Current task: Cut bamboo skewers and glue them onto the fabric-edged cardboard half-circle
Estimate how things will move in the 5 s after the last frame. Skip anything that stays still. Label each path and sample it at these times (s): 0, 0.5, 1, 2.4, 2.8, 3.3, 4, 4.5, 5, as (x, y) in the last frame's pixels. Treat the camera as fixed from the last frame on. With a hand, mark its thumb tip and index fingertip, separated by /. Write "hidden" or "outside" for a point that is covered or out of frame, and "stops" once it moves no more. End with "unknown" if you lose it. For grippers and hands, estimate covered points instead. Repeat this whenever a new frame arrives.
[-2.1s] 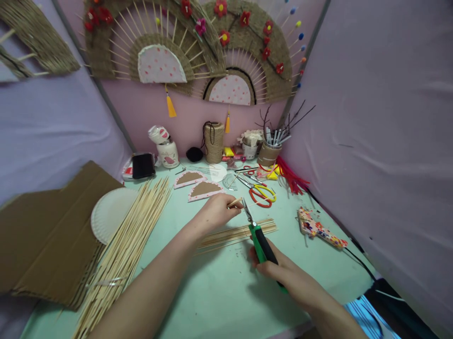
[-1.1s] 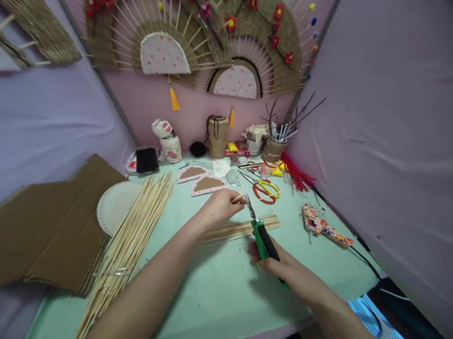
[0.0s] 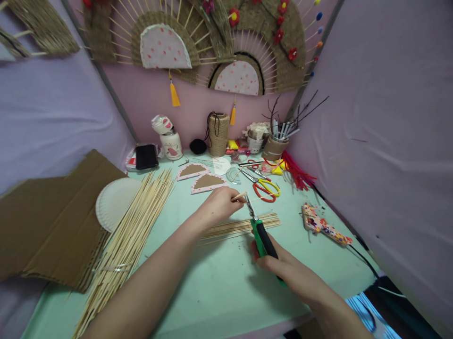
green and black cutting pliers: (260, 234) (261, 234) (269, 231) (284, 224) (262, 235) stops
small bunch of bamboo skewers: (238, 197) (238, 198) (238, 197) (233, 196) (224, 181) (232, 190) (234, 191) (234, 191) (238, 195)
left hand: (242, 204)/(245, 205) (242, 204)/(244, 208) (242, 204)/(241, 208) (233, 204)/(234, 206) (233, 194)/(236, 195) (239, 202)/(244, 202) (239, 204)/(245, 204) (240, 204)/(245, 205) (239, 208)/(246, 208)
right hand: (261, 260)/(253, 249) (259, 257)/(251, 242) (264, 250)/(261, 243) (285, 252)/(271, 233) (267, 266)/(253, 247) (265, 262)/(252, 238) (263, 260)/(252, 243) (262, 258)/(251, 239) (261, 260)/(256, 251)

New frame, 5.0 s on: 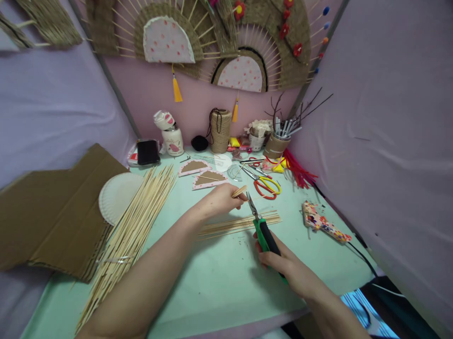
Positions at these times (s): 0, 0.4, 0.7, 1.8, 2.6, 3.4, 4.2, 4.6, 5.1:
green and black cutting pliers: (262, 231) (271, 227) (279, 220) (280, 221) (259, 227) stops
small bunch of bamboo skewers: (239, 191) (239, 194) (239, 192) (231, 184) (232, 186) (235, 189) stops
left hand: (240, 203)/(247, 204) (238, 203)/(243, 205) (234, 200)/(240, 205) (231, 195)/(234, 193) (240, 197)/(244, 195) (240, 202)/(245, 199) stops
right hand: (261, 255)/(256, 246) (266, 245)/(263, 239) (276, 241)/(266, 229) (282, 245)/(267, 226) (264, 255)/(249, 234) (261, 253)/(250, 237) stops

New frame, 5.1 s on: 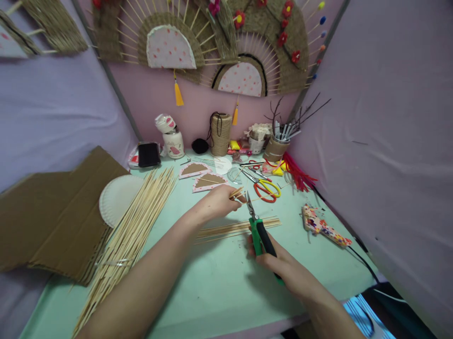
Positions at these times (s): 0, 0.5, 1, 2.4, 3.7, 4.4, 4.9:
green and black cutting pliers: (258, 231) (260, 232) (273, 226) (276, 226) (261, 230) stops
left hand: (238, 206)/(246, 204) (238, 208)/(243, 210) (235, 206)/(241, 210) (233, 198)/(233, 202) (238, 204)/(245, 204) (237, 205)/(242, 208) (237, 206)/(241, 208)
right hand: (259, 256)/(250, 243) (261, 258)/(255, 247) (268, 247)/(264, 236) (278, 254)/(264, 232) (262, 256)/(253, 241) stops

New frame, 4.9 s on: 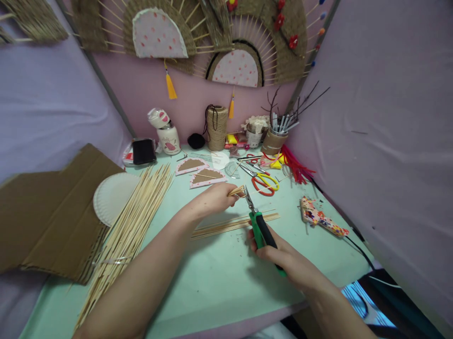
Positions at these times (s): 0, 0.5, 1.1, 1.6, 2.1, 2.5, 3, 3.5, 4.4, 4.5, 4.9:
green and black cutting pliers: (258, 224) (259, 227) (270, 223) (274, 222) (274, 221) (272, 225) (257, 227) stops
small bunch of bamboo skewers: (236, 190) (238, 194) (234, 189) (239, 210) (240, 204) (231, 187) (229, 183) (237, 191) (236, 191) stops
left hand: (234, 201)/(238, 203) (234, 202)/(241, 204) (231, 196)/(238, 199) (236, 215)/(235, 220) (236, 209)/(235, 212) (229, 191)/(231, 195) (228, 191)/(235, 193) (233, 199)/(242, 202) stops
right hand: (260, 250)/(251, 237) (257, 250)/(253, 238) (270, 247)/(259, 232) (276, 244)/(262, 226) (277, 246)/(264, 228) (275, 251)/(261, 231) (259, 254)/(248, 238) (259, 255)/(248, 237) (258, 254)/(249, 241) stops

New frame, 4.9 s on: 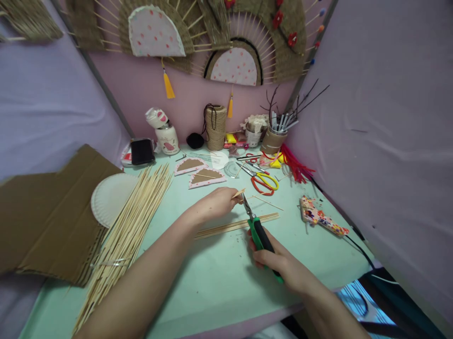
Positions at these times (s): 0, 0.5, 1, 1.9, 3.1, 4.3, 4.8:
green and black cutting pliers: (257, 230) (257, 232) (266, 225) (280, 224) (259, 227) stops
small bunch of bamboo skewers: (238, 194) (239, 195) (237, 193) (243, 212) (233, 187) (237, 190) (237, 190)
left hand: (235, 199)/(242, 204) (236, 202)/(242, 206) (233, 201)/(240, 205) (237, 216)/(236, 220) (236, 197)/(242, 194) (237, 202)/(244, 200) (237, 202)/(243, 202)
right hand: (255, 253)/(251, 243) (256, 257)/(257, 249) (260, 246)/(258, 238) (285, 250)/(266, 229) (261, 254)/(249, 235) (257, 253)/(249, 238) (256, 252)/(250, 240)

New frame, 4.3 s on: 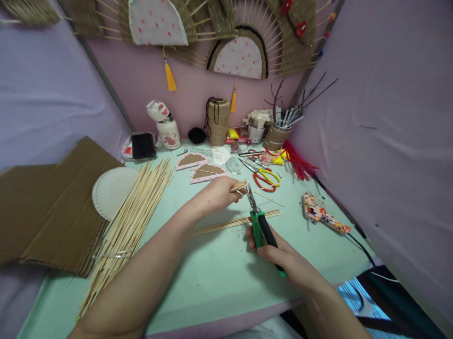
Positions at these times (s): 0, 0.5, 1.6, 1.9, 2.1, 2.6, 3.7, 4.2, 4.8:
green and black cutting pliers: (258, 222) (259, 223) (278, 216) (278, 215) (279, 215) (280, 216) (259, 223) stops
small bunch of bamboo skewers: (239, 186) (239, 186) (237, 185) (243, 196) (246, 207) (242, 202) (231, 180) (233, 183) (234, 185)
left hand: (238, 197)/(246, 196) (239, 197)/(245, 198) (229, 193)/(236, 196) (239, 203)/(235, 207) (237, 213)/(237, 217) (236, 207)/(235, 210) (238, 192)/(242, 193) (237, 195)/(244, 195) (238, 196)/(244, 198)
right hand: (259, 248)/(250, 233) (258, 247)/(252, 235) (278, 240)/(266, 220) (279, 241)/(265, 219) (280, 240)/(266, 219) (281, 240)/(267, 219) (261, 249)/(248, 226) (260, 248)/(248, 226) (259, 249)/(249, 232)

